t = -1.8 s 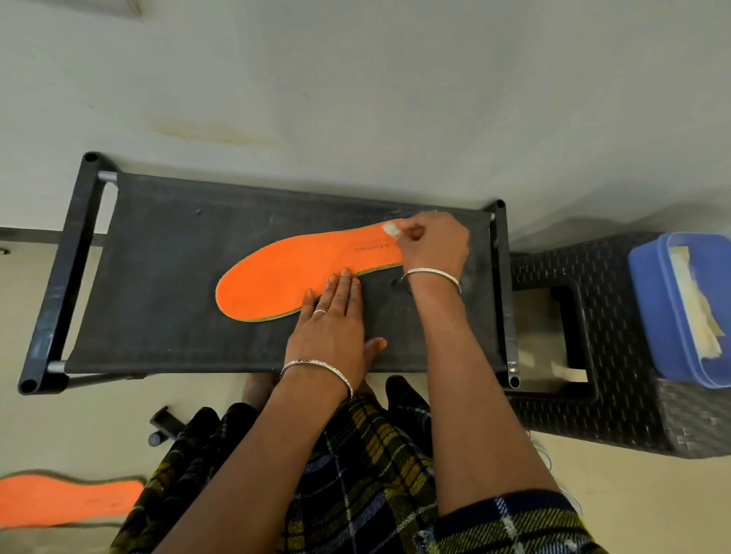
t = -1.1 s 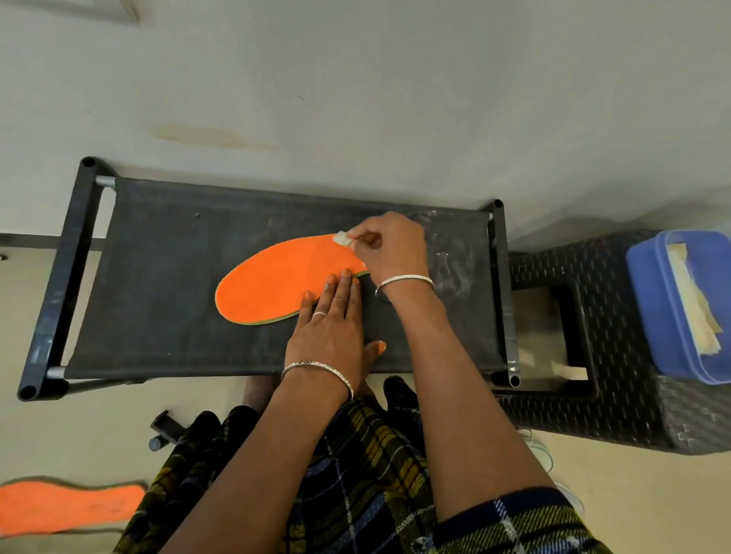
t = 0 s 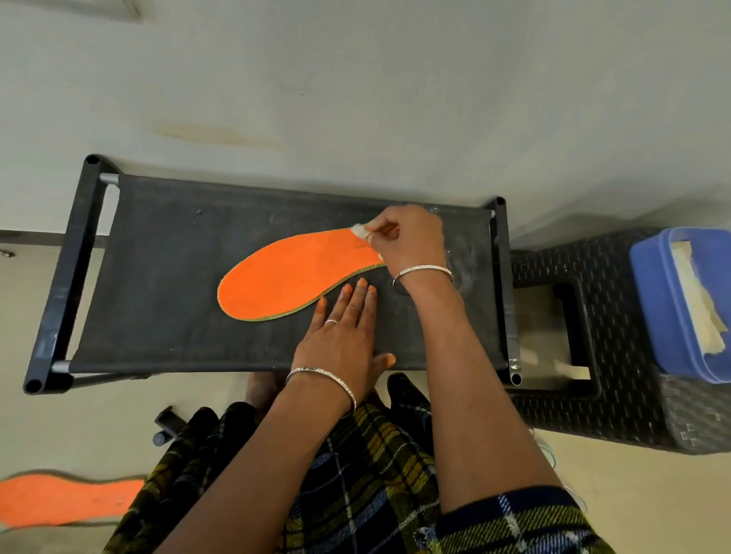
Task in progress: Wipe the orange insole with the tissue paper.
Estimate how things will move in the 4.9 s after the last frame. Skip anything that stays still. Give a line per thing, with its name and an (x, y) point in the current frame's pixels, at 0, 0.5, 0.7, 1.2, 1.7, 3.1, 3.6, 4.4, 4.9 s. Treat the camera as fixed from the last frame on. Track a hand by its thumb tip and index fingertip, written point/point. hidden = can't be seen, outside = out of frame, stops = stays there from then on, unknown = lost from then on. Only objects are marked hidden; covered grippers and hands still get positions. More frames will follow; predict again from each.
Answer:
crumpled white tissue paper: (362, 232) (342, 244) (316, 269) (313, 257) (298, 239) (339, 242) (355, 235) (298, 245) (294, 256)
left hand: (392, 341)/(369, 275) (285, 296)/(239, 236) (272, 295)/(229, 241) (293, 304)/(245, 239) (290, 305)/(237, 240) (286, 305)/(229, 239) (294, 300)/(269, 225) (310, 292)/(278, 233) (308, 288)/(271, 229)
right hand: (366, 234)/(366, 231) (353, 248)/(345, 241) (322, 272)/(320, 263) (316, 259)/(318, 253) (310, 244)/(299, 231) (345, 241)/(346, 239) (365, 230)/(367, 230) (311, 245)/(302, 241) (298, 258)/(297, 254)

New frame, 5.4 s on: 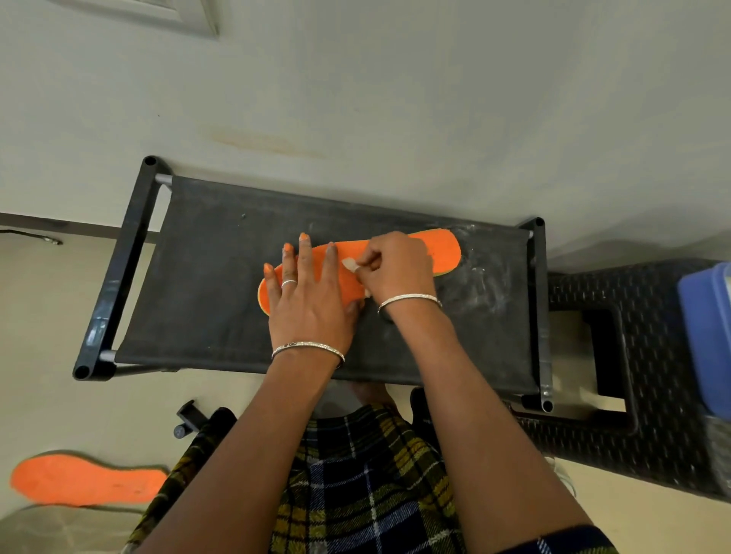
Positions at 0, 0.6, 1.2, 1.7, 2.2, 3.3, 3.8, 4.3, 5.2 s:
orange insole: (355, 264) (359, 269) (361, 269) (364, 270) (365, 270) (371, 267) (373, 266) (381, 268) (385, 300)
crumpled white tissue paper: (352, 265) (416, 244) (440, 239) (438, 240) (416, 244) (454, 235) (486, 243) (491, 223) (537, 266)
left hand: (358, 290)/(329, 237) (418, 329)/(383, 268) (418, 333)/(385, 274) (418, 331)/(385, 272) (419, 321)/(388, 269) (418, 317)/(395, 268) (403, 300)/(391, 282) (399, 275)/(401, 278) (397, 276)/(388, 273)
right hand: (354, 264)/(357, 264) (424, 246)/(420, 244) (453, 247)/(442, 240) (449, 249)/(439, 243) (425, 250)/(419, 247) (469, 243)/(459, 233) (489, 237)/(490, 238) (486, 221)/(496, 220) (529, 269)/(545, 272)

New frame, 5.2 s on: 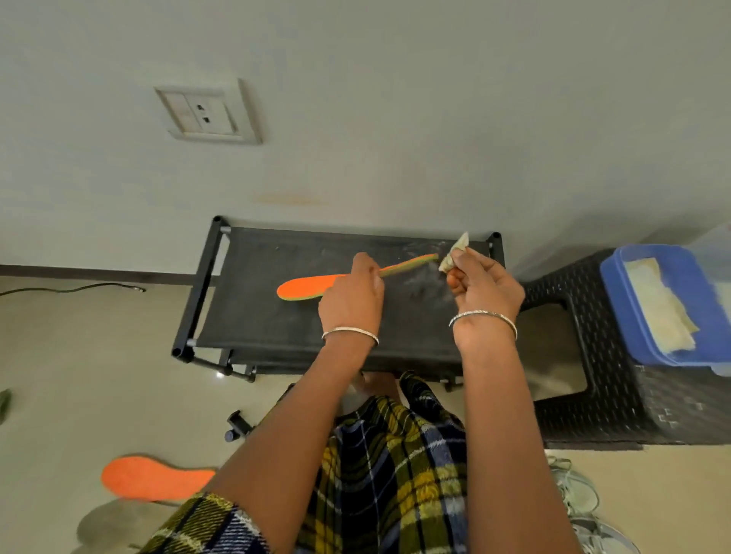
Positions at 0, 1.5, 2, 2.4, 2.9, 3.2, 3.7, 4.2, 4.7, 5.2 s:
orange insole: (356, 278) (120, 463) (166, 431) (172, 439) stops
orange insole: (158, 480) (158, 480) (158, 480) (158, 480) (159, 477) (147, 481) (118, 492) (128, 394) (364, 306) (369, 286)
crumpled white tissue paper: (455, 252) (29, 421) (63, 397) (96, 404) (103, 406) (93, 406) (99, 419) (154, 367) (459, 305) (457, 294)
left hand: (371, 271)/(367, 271) (113, 483)/(104, 475) (173, 445)/(163, 444) (184, 488)/(184, 481) (194, 478)/(196, 486) unknown
right hand: (451, 255)/(460, 255) (29, 424)/(36, 420) (64, 394)/(59, 393) (94, 400)/(94, 397) (103, 401)/(101, 399) (93, 403)/(92, 399) (99, 415)/(98, 410) (152, 355)/(156, 353) (465, 298)/(469, 298) (458, 300)/(463, 297)

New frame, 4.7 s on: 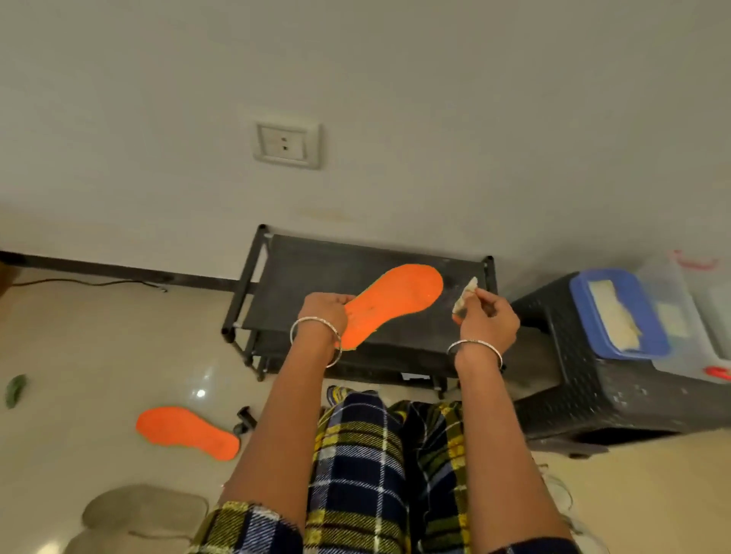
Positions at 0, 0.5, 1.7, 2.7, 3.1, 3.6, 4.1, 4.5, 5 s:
orange insole: (386, 300) (390, 287) (381, 289) stops
crumpled white tissue paper: (465, 296) (459, 297) (421, 297) (432, 285) (426, 286) (416, 295) (431, 284) (433, 285) (414, 290)
left hand: (337, 310)/(355, 301) (351, 279)/(351, 270) (430, 348)/(417, 302) (426, 349)/(416, 304) (427, 351)/(416, 305) (428, 351)/(416, 304) (427, 350)/(416, 303) (426, 350)/(416, 305) (426, 343)/(410, 304)
right hand: (470, 290)/(473, 291) (459, 301)/(463, 299) (421, 294)/(422, 292) (435, 285)/(434, 283) (428, 287)/(426, 285) (419, 294)/(418, 290) (433, 283)/(434, 282) (435, 286)/(434, 284) (417, 292)/(415, 287)

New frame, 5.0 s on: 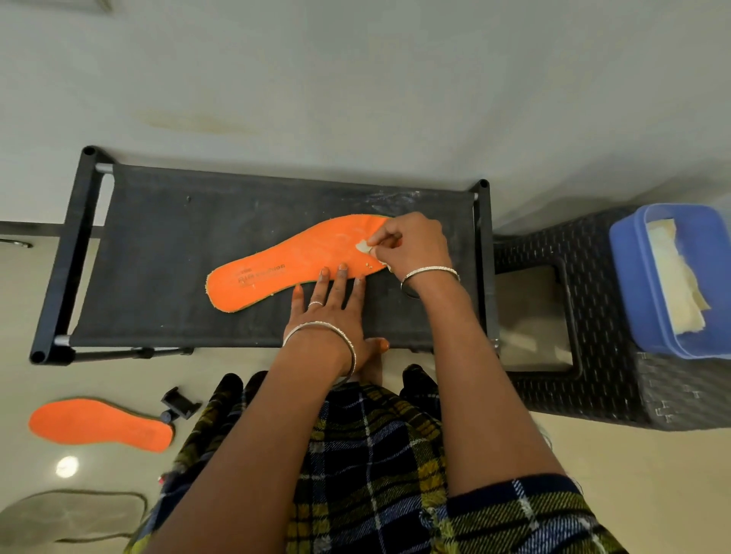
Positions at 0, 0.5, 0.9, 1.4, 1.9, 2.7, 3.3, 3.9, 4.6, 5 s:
orange insole: (306, 257) (310, 256) (308, 250) (309, 246) stops
crumpled white tissue paper: (367, 248) (383, 258) (375, 253) (398, 224) (388, 228) (374, 247) (398, 227) (376, 251) (382, 242) (372, 231)
right hand: (371, 250)/(368, 243) (384, 257)/(380, 250) (376, 250)/(374, 244) (400, 224)/(401, 224) (393, 235)/(389, 229) (378, 248)/(377, 243) (400, 226)/(401, 228) (380, 253)/(380, 247) (383, 245)/(384, 242) (377, 235)/(374, 229)

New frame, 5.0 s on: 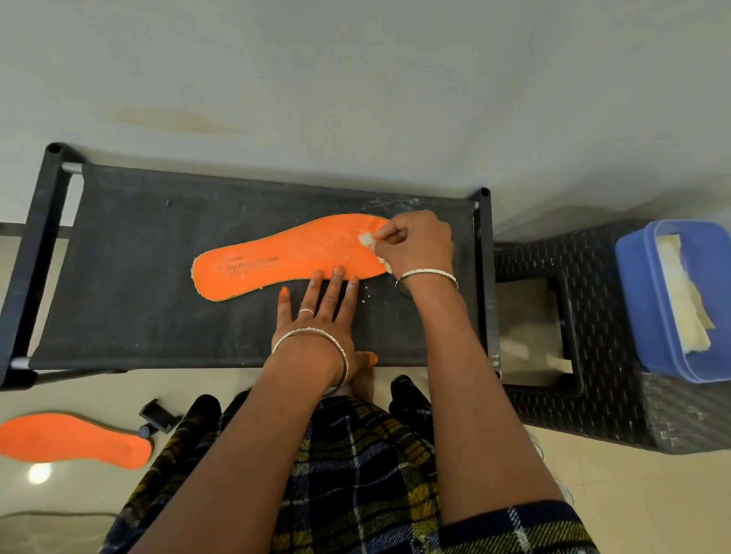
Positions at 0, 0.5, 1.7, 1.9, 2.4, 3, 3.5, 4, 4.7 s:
crumpled white tissue paper: (369, 241) (359, 237) (348, 231) (393, 218) (379, 217) (357, 232) (355, 230) (350, 229) (369, 218)
right hand: (374, 245)/(371, 239) (363, 237)/(364, 234) (356, 232)/(355, 231) (408, 221)/(401, 216) (390, 221)/(383, 218) (365, 230)/(364, 231) (359, 230)/(362, 229) (357, 229)/(358, 227) (374, 219)/(375, 221)

